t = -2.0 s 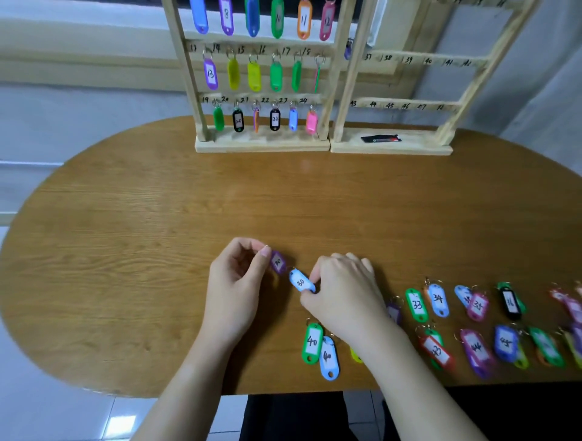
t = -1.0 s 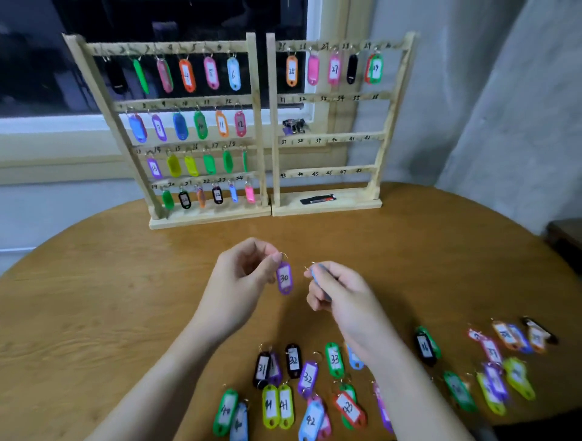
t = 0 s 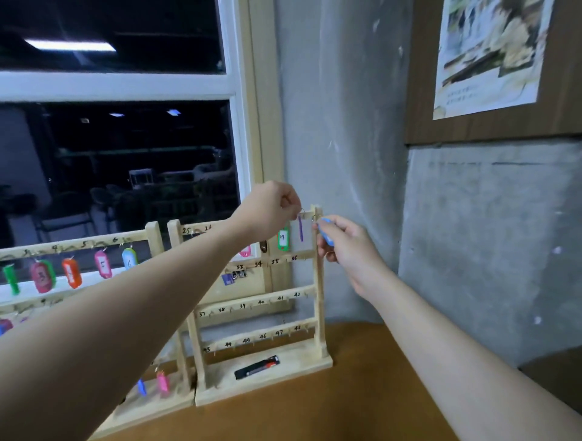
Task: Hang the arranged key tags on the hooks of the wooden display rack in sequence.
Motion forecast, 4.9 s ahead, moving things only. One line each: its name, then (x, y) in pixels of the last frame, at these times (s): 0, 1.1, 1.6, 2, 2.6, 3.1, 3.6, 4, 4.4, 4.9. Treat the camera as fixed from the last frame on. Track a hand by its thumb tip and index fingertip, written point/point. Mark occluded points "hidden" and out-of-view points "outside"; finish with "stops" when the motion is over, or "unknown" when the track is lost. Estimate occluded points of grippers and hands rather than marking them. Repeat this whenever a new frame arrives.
light blue key tag 30: (326, 234) (313, 221) (307, 229) (309, 229) hidden hidden hidden hidden hidden hidden
left hand: (290, 208)/(296, 212) (295, 209)/(300, 214) (293, 201)/(300, 205) (295, 209)/(300, 214) (261, 270)/(263, 273) outside outside outside outside outside
right hand: (322, 224)/(313, 231) (310, 217)/(303, 223) (308, 229)/(299, 234) (308, 226)/(302, 235) (320, 337)/(309, 352) outside outside outside outside outside

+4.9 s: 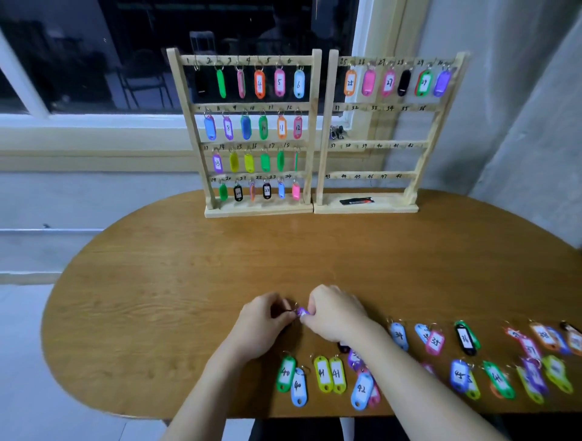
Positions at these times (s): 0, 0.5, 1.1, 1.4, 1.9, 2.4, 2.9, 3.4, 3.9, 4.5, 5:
black key tag 31: (286, 312) (313, 281) (354, 164) (347, 141) (342, 108) (344, 109) (343, 111) (345, 118) (350, 119) hidden hidden
purple key tag 31: (303, 313) (342, 263) (380, 189) (381, 155) (368, 122) (365, 109) (363, 107) (351, 118) (343, 126) stops
black key tag 32: (344, 347) (344, 347) (344, 347) (344, 347) (344, 347) (344, 347) (344, 347) (344, 347) (344, 347) (344, 347) (339, 333)
left hand: (293, 312)/(287, 316) (315, 273)/(311, 276) (355, 155)/(352, 152) (347, 133)/(344, 130) (343, 111)/(344, 107) (344, 113)/(347, 109) (344, 115)/(347, 112) (337, 135)/(337, 133) (331, 200)/(336, 200) (315, 294)/(315, 296) (346, 334)/(328, 318)
right hand: (300, 314)/(313, 316) (342, 262)/(334, 274) (383, 177)/(373, 188) (388, 148)/(379, 159) (372, 117)/(362, 126) (367, 105)/(359, 112) (363, 105)/(356, 111) (352, 114)/(347, 126) (353, 176)/(347, 191) (360, 276)/(365, 293) (351, 341)/(372, 351)

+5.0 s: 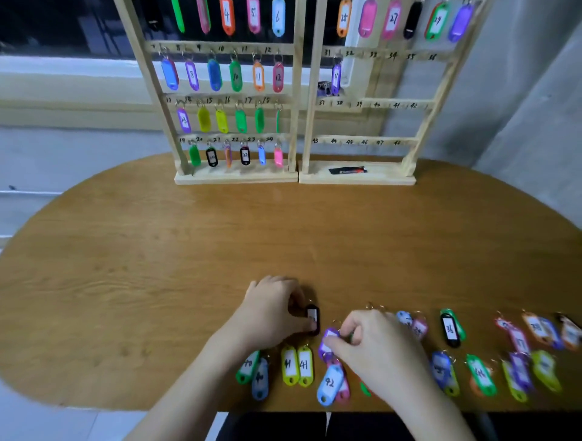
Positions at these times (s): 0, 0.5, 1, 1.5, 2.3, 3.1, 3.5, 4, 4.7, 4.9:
black key tag 32: (313, 319) (305, 311) (298, 306) (298, 260) (351, 124) (334, 69) (352, 66) (352, 68) (355, 80) (355, 80)
purple key tag 32: (328, 344) (323, 319) (328, 304) (348, 279) (396, 140) (362, 62) (365, 65) (364, 67) (357, 72) (357, 72)
left hand: (319, 322)/(302, 303) (312, 302)/(305, 294) (310, 302)/(301, 299) (309, 256)/(309, 259) (355, 104)/(349, 128) (340, 43)/(344, 63) (358, 42)/(356, 61) (359, 42)/(357, 64) (342, 104)/(342, 121) (333, 169)/(331, 188)
right hand: (323, 332)/(345, 343) (317, 318)/(331, 319) (325, 302)/(338, 319) (341, 285)/(342, 297) (403, 126)/(389, 141) (369, 50)/(358, 69) (367, 69)/(359, 81) (366, 70)/(357, 85) (383, 124)/(371, 142) (390, 168)/(379, 184)

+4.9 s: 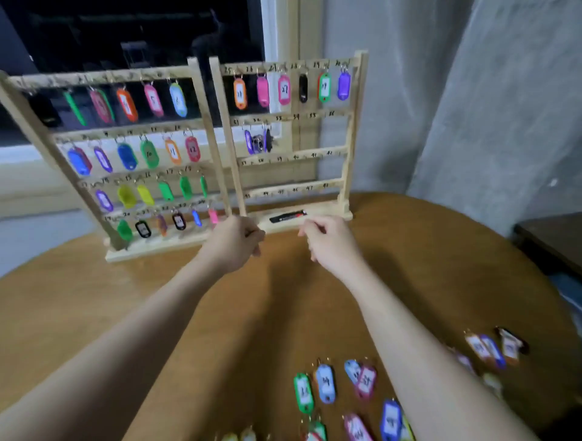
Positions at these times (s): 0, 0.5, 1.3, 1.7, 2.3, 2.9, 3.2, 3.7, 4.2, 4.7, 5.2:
green key tag 33: (304, 393) (304, 393) (296, 399) (286, 372) (286, 299) (280, 180) (283, 131) (294, 130) (285, 139) stops
light blue key tag 34: (326, 383) (326, 383) (330, 385) (330, 367) (347, 303) (312, 201) (306, 150) (313, 132) (308, 136) (304, 139) (304, 139)
left hand: (257, 232)/(257, 251) (303, 379)/(297, 373) (300, 370)/(297, 376) (285, 344)/(287, 353) (283, 276)/(285, 282) (270, 160)/(272, 170) (268, 124)/(273, 138) (277, 115)/(282, 128) (269, 121)/(271, 137) (267, 156)/(268, 169) (299, 285)/(297, 292)
right hand: (309, 223)/(302, 240) (332, 359)/(345, 384) (317, 382)/(337, 385) (324, 354)/(328, 375) (341, 294)/(332, 303) (304, 190)/(298, 196) (298, 141)/(295, 145) (312, 125)/(303, 127) (309, 134)/(302, 139) (314, 165)/(307, 177) (322, 268)/(326, 285)

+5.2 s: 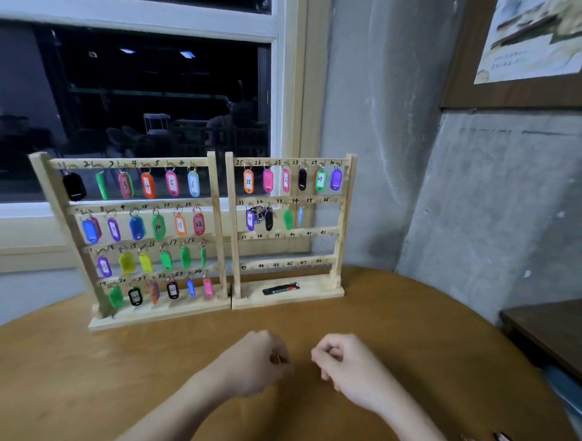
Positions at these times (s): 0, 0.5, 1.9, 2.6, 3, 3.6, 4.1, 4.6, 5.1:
orange key tag 34: outside outside outside (304, 377) (298, 274) (299, 213) (301, 214) (303, 219) (303, 219)
pink key tag 35: outside outside outside (355, 390) (349, 292) (322, 217) (318, 212) (318, 218) (318, 218)
left hand: (289, 367)/(286, 375) outside outside (292, 352)/(295, 363) (290, 251)/(291, 262) (297, 197)/(297, 209) (299, 195)/(296, 211) (289, 208)/(291, 221) (317, 317)/(314, 325)
right hand: (313, 350)/(317, 370) outside outside (365, 367)/(359, 383) (354, 277)/(348, 294) (329, 206)/(323, 215) (327, 201)/(322, 214) (327, 211)/(326, 224) (371, 280)/(374, 295)

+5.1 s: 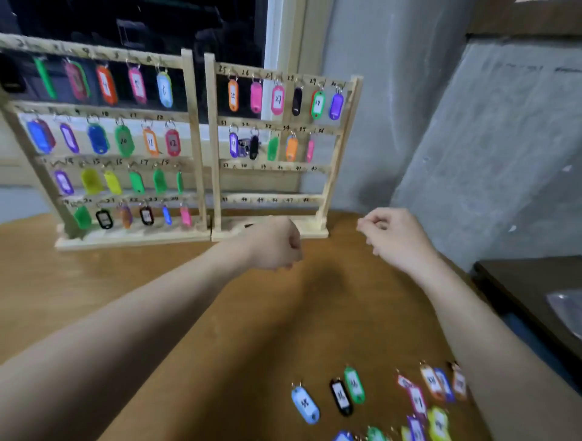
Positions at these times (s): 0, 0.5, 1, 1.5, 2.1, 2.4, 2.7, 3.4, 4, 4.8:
light blue key tag 35: (306, 405) (306, 405) (295, 409) (294, 336) (312, 194) (309, 155) (310, 143) (312, 148) stops
black key tag 36: (341, 396) (341, 396) (339, 396) (344, 351) (368, 191) (353, 164) (346, 137) (342, 147) (328, 154) (328, 154)
left hand: (299, 254)/(295, 261) (302, 384)/(295, 376) (296, 387)/(296, 391) (293, 325)/(296, 333) (310, 173)/(310, 179) (307, 132)/(306, 144) (308, 120)/(306, 135) (306, 126)/(304, 137) (297, 147)/(295, 161) (355, 377)/(352, 368)
right hand: (360, 220)/(361, 236) (368, 372)/(372, 387) (329, 403)/(344, 394) (339, 354)/(342, 366) (371, 186)/(366, 200) (349, 159)/(343, 171) (340, 131)/(332, 141) (336, 141)/(329, 151) (341, 179)/(335, 193) (417, 383)/(417, 388)

